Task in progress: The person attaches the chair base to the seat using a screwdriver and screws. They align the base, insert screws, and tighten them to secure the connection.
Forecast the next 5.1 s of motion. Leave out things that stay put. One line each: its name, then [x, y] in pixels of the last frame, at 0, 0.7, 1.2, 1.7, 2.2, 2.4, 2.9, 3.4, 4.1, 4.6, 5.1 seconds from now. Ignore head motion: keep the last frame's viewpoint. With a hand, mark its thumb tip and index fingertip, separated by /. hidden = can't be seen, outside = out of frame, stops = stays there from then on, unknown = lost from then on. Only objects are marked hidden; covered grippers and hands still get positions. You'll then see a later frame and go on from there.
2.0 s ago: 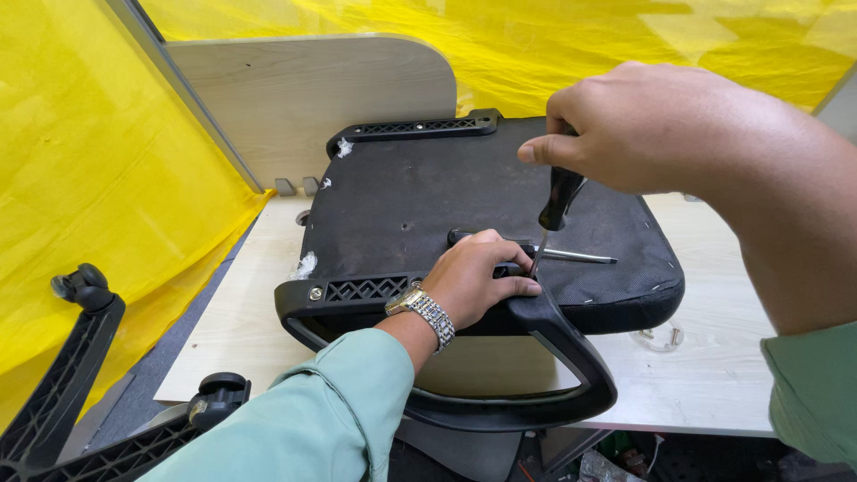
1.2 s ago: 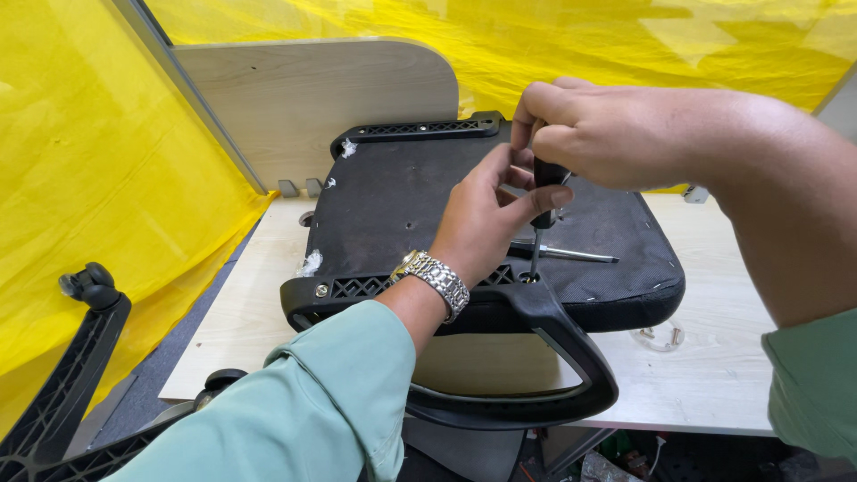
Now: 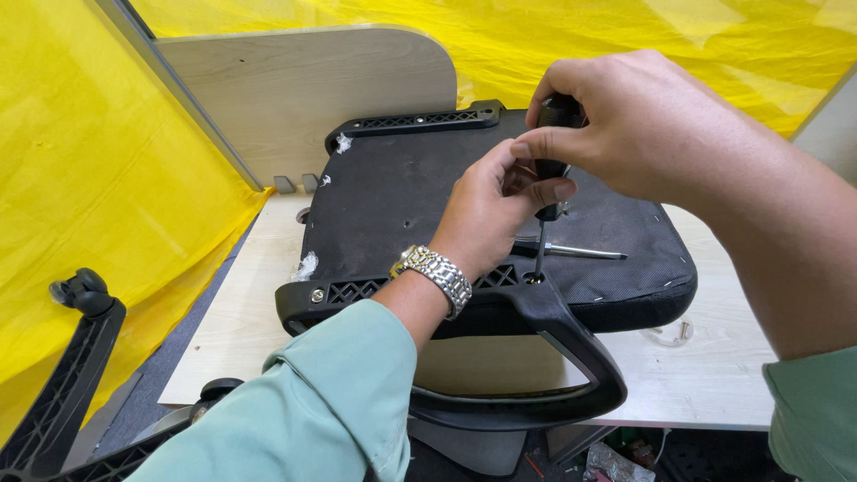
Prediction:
black-handled screwdriver with thin shaft: [550, 187] [542, 185] [544, 190] [541, 192] [540, 191] [538, 199] [549, 198] [545, 201] [553, 183] [542, 183] [536, 183]
left hand: [573, 192]/[556, 164] [567, 191]/[545, 187] [565, 207]/[553, 188] [566, 213]/[542, 188] [560, 209]/[555, 193] [573, 223]/[545, 200] [573, 204]/[567, 177] [561, 200]/[549, 185] [571, 183]/[556, 171] [565, 185]/[538, 164] [543, 167]/[552, 164]
right hand: [528, 145]/[548, 110] [537, 142]/[572, 121] [545, 140]/[550, 111] [515, 139]/[567, 98] [547, 124]/[524, 117] [519, 149]/[540, 128] [541, 132]/[524, 119] [544, 126]/[520, 104] [547, 116]/[527, 89] [533, 129]/[570, 101] [556, 127]/[534, 93]

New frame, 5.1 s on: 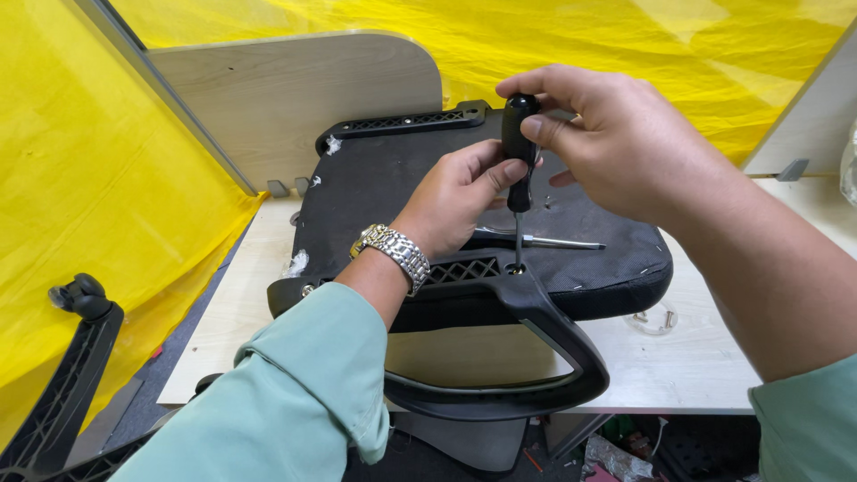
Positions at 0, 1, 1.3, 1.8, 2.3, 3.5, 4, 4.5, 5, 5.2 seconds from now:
black-handled screwdriver with thin shaft: [518, 181] [518, 184] [521, 185] [516, 183] [527, 188] [532, 194] [543, 194] [536, 190] [525, 191] [520, 187]
left hand: [524, 166]/[534, 164] [539, 189]/[523, 168] [531, 183]/[531, 171] [535, 175]/[521, 157] [545, 191]/[539, 154] [536, 237]/[537, 229] [527, 268]/[522, 264] [537, 281]/[518, 277] [524, 286]/[514, 252] [535, 227]/[510, 168]
right hand: [534, 128]/[514, 97] [515, 130]/[528, 101] [512, 127]/[517, 82] [504, 139]/[540, 103] [516, 143]/[557, 119] [527, 151]/[564, 109] [538, 149]/[572, 115] [530, 122]/[537, 93] [544, 147]/[526, 92] [534, 144]/[534, 102]

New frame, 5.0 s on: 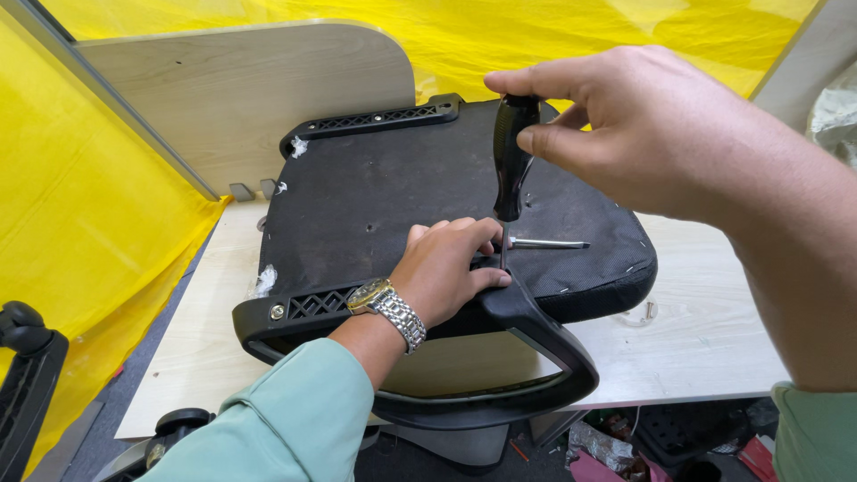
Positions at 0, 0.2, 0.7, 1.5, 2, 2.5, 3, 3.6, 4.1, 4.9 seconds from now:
black-handled screwdriver with thin shaft: [509, 183] [504, 180] [512, 185] [522, 184] [532, 186] [519, 177] stops
left hand: [510, 279]/[498, 246] [521, 220]/[491, 161] [535, 181]/[518, 150] [545, 162]/[541, 148] [524, 160]/[522, 139] [536, 175]/[521, 165] [528, 176]/[529, 160] [528, 173]/[522, 155] [524, 184]/[517, 171] [530, 186]/[538, 177]
right hand: [528, 138]/[506, 84] [517, 136]/[514, 94] [523, 107]/[530, 87] [529, 138]/[505, 104] [520, 126]/[534, 109] [526, 116]/[518, 87] [496, 125]/[534, 99] [501, 114]/[520, 98] [498, 141]/[539, 113] [509, 131]/[487, 101]

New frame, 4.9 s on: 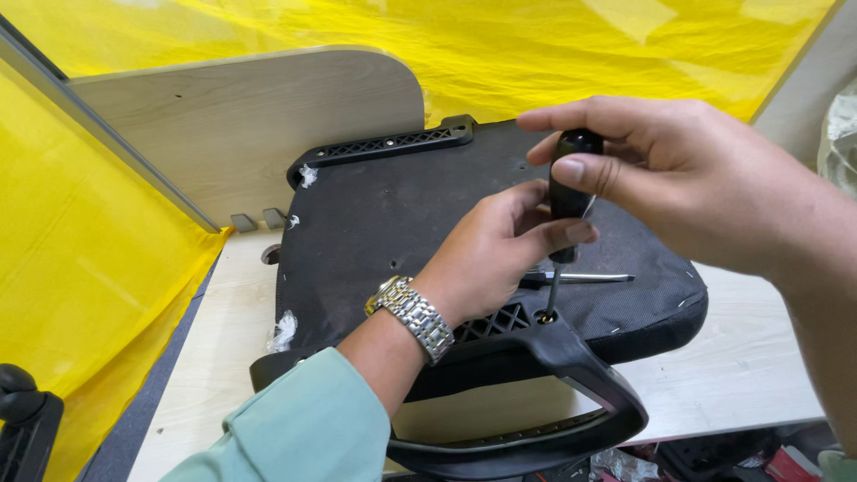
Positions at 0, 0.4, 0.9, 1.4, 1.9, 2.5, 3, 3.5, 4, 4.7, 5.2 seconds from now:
black-handled screwdriver with thin shaft: [565, 221] [598, 223] [713, 108] [678, 170] [630, 224] [736, 279] [730, 267] [726, 273] [723, 280] [703, 293] [703, 293]
black-handled screwdriver with thick shaft: [549, 277] [549, 277] [549, 277] [550, 276] [580, 243] [665, 264] hidden hidden hidden hidden hidden
silver armrest screw: [546, 317] [566, 321] [547, 321] stops
left hand: [586, 228]/[587, 212] [586, 254]/[589, 236] [596, 264]/[581, 242] [531, 281]/[521, 270] [572, 252]/[569, 236] [590, 269]/[573, 243] [603, 280]/[576, 230] [600, 283]/[573, 236] [595, 280]/[568, 230] [506, 269]/[495, 234] [485, 281]/[468, 268]
right hand: [564, 169]/[533, 133] [547, 194]/[572, 158] [669, 68]/[657, 58] [651, 195]/[650, 198] [607, 267]/[596, 233] [671, 265]/[672, 264] [628, 287]/[632, 289] [619, 305]/[616, 302] [637, 296]/[624, 286] [629, 165]/[629, 151] [691, 306]/[678, 294]

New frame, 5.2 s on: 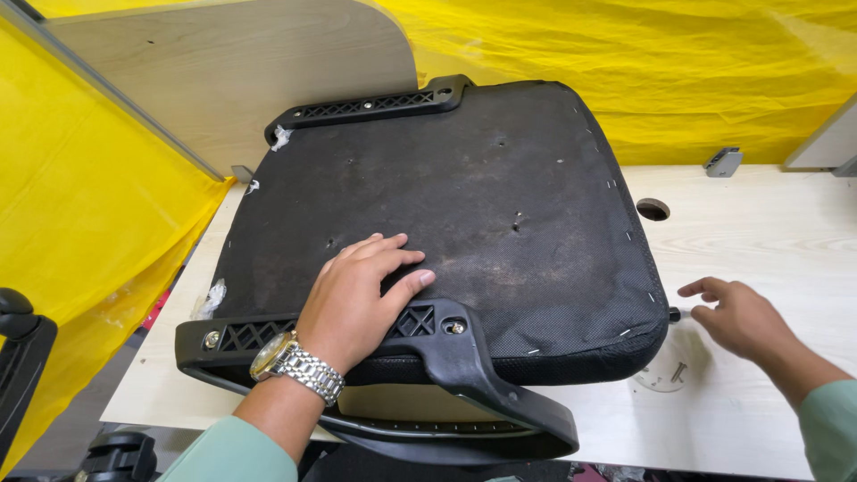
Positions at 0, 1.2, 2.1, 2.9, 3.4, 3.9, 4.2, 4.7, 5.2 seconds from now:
black chair seat with armrests: [428, 221] [445, 230] [453, 265] [434, 264] [449, 264] [446, 247] stops
left hand: [426, 279]/[417, 258] [307, 360]/[331, 390] [277, 307]/[229, 330] [215, 302]/[190, 320] [236, 235]/[242, 232] [273, 165]/[292, 177] [294, 153]/[302, 164] [332, 149]/[322, 153] [304, 187]/[294, 209]
right hand: [694, 311]/[685, 293] [602, 171]/[589, 201] [592, 143]/[614, 90] [492, 146]/[506, 108] [533, 168]/[571, 142] [558, 186]/[613, 165] [556, 196]/[617, 179] [565, 196]/[625, 174] [571, 199]/[609, 172]

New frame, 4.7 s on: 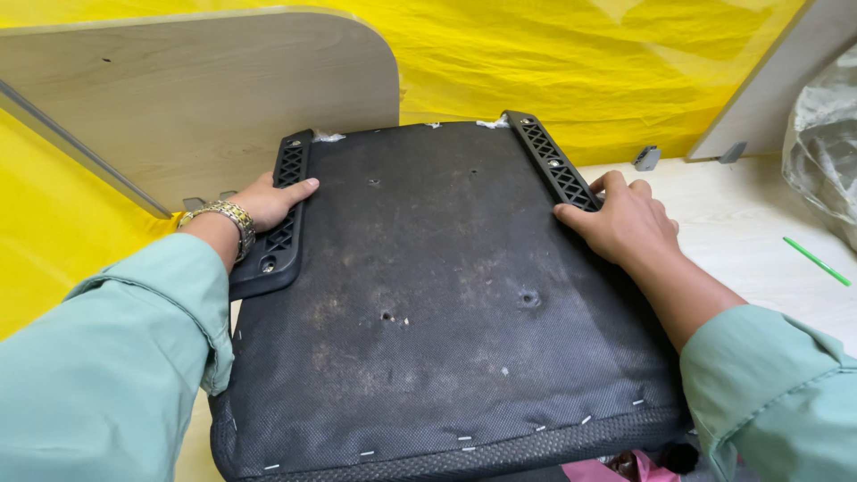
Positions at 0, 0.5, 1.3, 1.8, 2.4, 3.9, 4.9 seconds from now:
black chair seat with armrests: [439, 268] [442, 274] [445, 269] [445, 269] [453, 269] [468, 305] [468, 305]
yellow fabric sheet: [54, 228] [54, 228] [54, 228] [54, 228] [54, 228] [54, 228] outside
left hand: [317, 182]/[299, 187] [298, 222]/[278, 247] [412, 250]/[381, 213] [376, 297]/[350, 252] [347, 295]/[291, 241] [331, 335]/[299, 278] [103, 258]/[112, 282]
right hand: [556, 214]/[599, 191] [562, 216]/[585, 191] [515, 238]/[518, 183] [499, 261]/[497, 219] [546, 251]/[564, 207] [434, 339]/[434, 269] unknown

